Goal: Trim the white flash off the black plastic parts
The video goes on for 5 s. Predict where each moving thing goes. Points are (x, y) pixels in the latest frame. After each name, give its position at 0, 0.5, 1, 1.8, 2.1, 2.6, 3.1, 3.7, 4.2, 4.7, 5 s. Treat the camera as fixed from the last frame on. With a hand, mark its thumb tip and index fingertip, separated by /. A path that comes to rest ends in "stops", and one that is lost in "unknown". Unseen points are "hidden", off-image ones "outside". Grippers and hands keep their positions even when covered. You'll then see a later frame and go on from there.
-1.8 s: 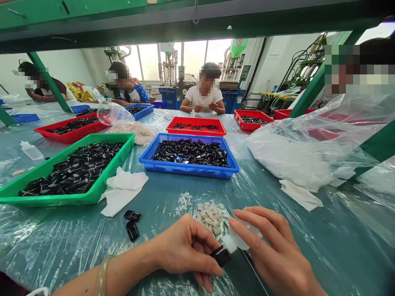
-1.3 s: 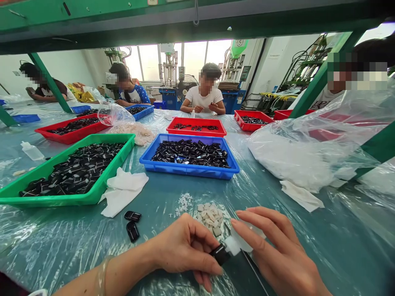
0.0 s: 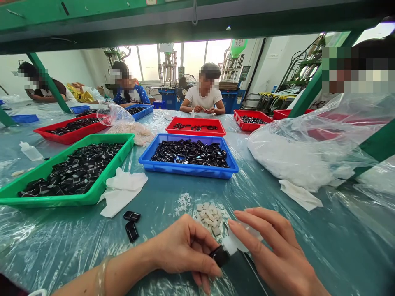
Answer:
small translucent squeeze bottle: (239, 240) (237, 239) (247, 208) (246, 207) (246, 207) (245, 215) (239, 233) (240, 237) (252, 205) stops
black plastic part: (220, 256) (220, 255) (209, 223) (205, 216) (206, 218) (217, 241) (219, 249) (219, 251) (210, 226) (206, 218) (206, 218)
left hand: (225, 277)/(222, 271) (226, 275)/(220, 269) (220, 238)/(216, 233) (211, 223)/(214, 217) (212, 223)/(215, 219) (222, 248)/(224, 249) (224, 258)/(226, 262) (225, 258)/(225, 263) (218, 234)/(217, 230) (209, 210)/(211, 222) (206, 207)/(213, 223)
right hand: (255, 236)/(230, 227) (254, 230)/(229, 225) (240, 211)/(240, 199) (245, 219)/(243, 215) (251, 206)/(268, 187) (249, 214)/(235, 198) (259, 221)/(232, 213) (259, 223)/(231, 220) (240, 208)/(242, 202) unknown

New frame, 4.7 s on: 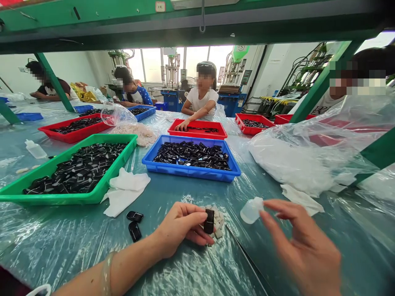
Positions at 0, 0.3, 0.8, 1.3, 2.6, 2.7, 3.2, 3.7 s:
black plastic part: (209, 220) (210, 220) (213, 225) (220, 241) (220, 245) (220, 244) (221, 244) (184, 189)
left hand: (212, 213)/(214, 225) (210, 209)/(217, 225) (220, 231)/(219, 229) (224, 251)/(226, 245) (222, 256)/(227, 261) (221, 254)/(227, 259) (222, 252)/(228, 253) (190, 192)/(189, 191)

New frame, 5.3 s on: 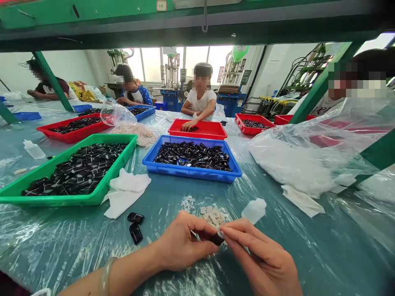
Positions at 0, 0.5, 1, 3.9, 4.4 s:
black plastic part: (136, 218) (136, 218) (136, 218) (136, 218) (163, 203)
left hand: (218, 248)/(223, 247) (218, 249)/(225, 242) (218, 249)/(223, 254) (135, 211)/(143, 206) (162, 213)/(163, 207)
right hand: (227, 239)/(217, 231) (225, 248)/(217, 233) (226, 245)/(216, 232) unknown

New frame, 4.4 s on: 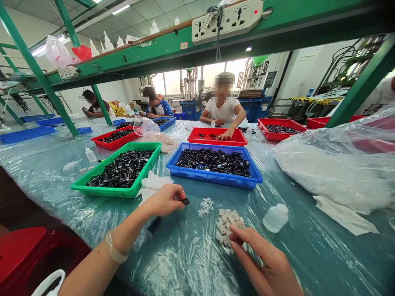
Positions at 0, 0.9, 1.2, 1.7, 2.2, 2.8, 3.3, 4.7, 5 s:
metal tweezers: hidden hidden hidden hidden (260, 250) (300, 220) (298, 232) (320, 242) (300, 239)
black plastic part: (185, 201) (234, 232) (233, 234) (229, 230) (228, 228) (241, 254) (242, 259) (237, 249) (239, 252)
left hand: (184, 208)/(185, 204) (233, 224)/(233, 230) (238, 230)/(236, 238) (235, 222)/(229, 231) (236, 228)/(229, 228) (245, 258)/(244, 254) (243, 262)/(248, 259) (240, 252)/(246, 253) (241, 256)/(246, 254)
right hand: (234, 243)/(228, 227) (235, 245)/(233, 220) (235, 245)/(232, 222) (251, 231)/(247, 218) (281, 264)/(275, 272) (280, 227)/(273, 217) (275, 236)/(271, 231) (289, 233)/(298, 231) (269, 236)/(264, 231)

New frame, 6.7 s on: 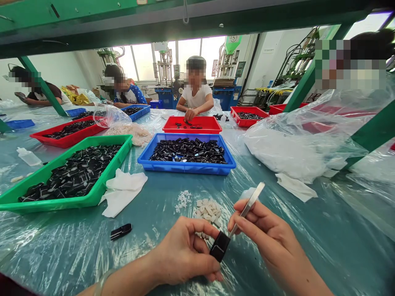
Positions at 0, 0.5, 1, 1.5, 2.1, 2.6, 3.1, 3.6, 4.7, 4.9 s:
small translucent squeeze bottle: (247, 196) (247, 196) (247, 196) (247, 196) (247, 196) (247, 196) (247, 196) (247, 196) (237, 229) (238, 232)
metal tweezers: (248, 209) (246, 209) (249, 211) (235, 234) hidden hidden hidden (250, 262) stops
black plastic part: (220, 246) (219, 246) (220, 249) (218, 260) (219, 256) (218, 246) (215, 241) (214, 234) (220, 253) (221, 254)
small white insert: hidden hidden hidden (221, 244) (226, 241) (231, 239) (218, 236) (216, 229) (223, 248) (224, 249)
left hand: (222, 271)/(223, 244) (222, 270)/(222, 244) (223, 273)/(223, 249) (230, 277)/(226, 260) (228, 267)/(225, 255) (227, 264)/(224, 246) (227, 258)/(224, 244) (224, 248)/(216, 237) (229, 273)/(226, 258) (229, 278)/(225, 258)
right hand: (236, 212)/(233, 210) (234, 213)/(232, 211) (241, 211)/(237, 206) (241, 242)/(237, 248) (228, 244)/(206, 241) (233, 243)/(223, 234) (231, 245)/(207, 236) (242, 217)/(242, 192) (246, 220)/(225, 206) (248, 222)/(224, 208)

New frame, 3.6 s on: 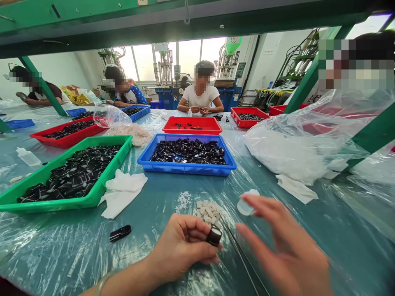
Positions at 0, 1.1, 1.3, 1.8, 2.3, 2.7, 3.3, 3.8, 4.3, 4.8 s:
small translucent squeeze bottle: (248, 203) (236, 233) (237, 236) (237, 237) (237, 241) (239, 242) (241, 242) (240, 243) (240, 246) (243, 248)
black plastic part: (214, 237) (221, 256) (221, 257) (222, 258) (221, 257) (221, 257) (222, 260) stops
small white insert: (217, 231) (224, 250) (225, 252) (226, 253) hidden hidden hidden hidden hidden hidden
left hand: (224, 251)/(217, 240) (230, 277)/(226, 261) (230, 282)/(226, 261) (230, 282)/(229, 263) (228, 281)/(227, 263) (227, 281)/(226, 263) (231, 285)/(230, 268) (234, 289)/(232, 271) (231, 289)/(232, 271) (229, 288)/(228, 270)
right hand: (243, 219)/(243, 194) (247, 222)/(225, 209) (249, 224)/(225, 210) (248, 229)/(225, 212) (250, 232)/(226, 215) (253, 234)/(228, 216) (256, 240)/(228, 218) (258, 237)/(227, 217) (256, 245)/(228, 219) (258, 246)/(229, 221)

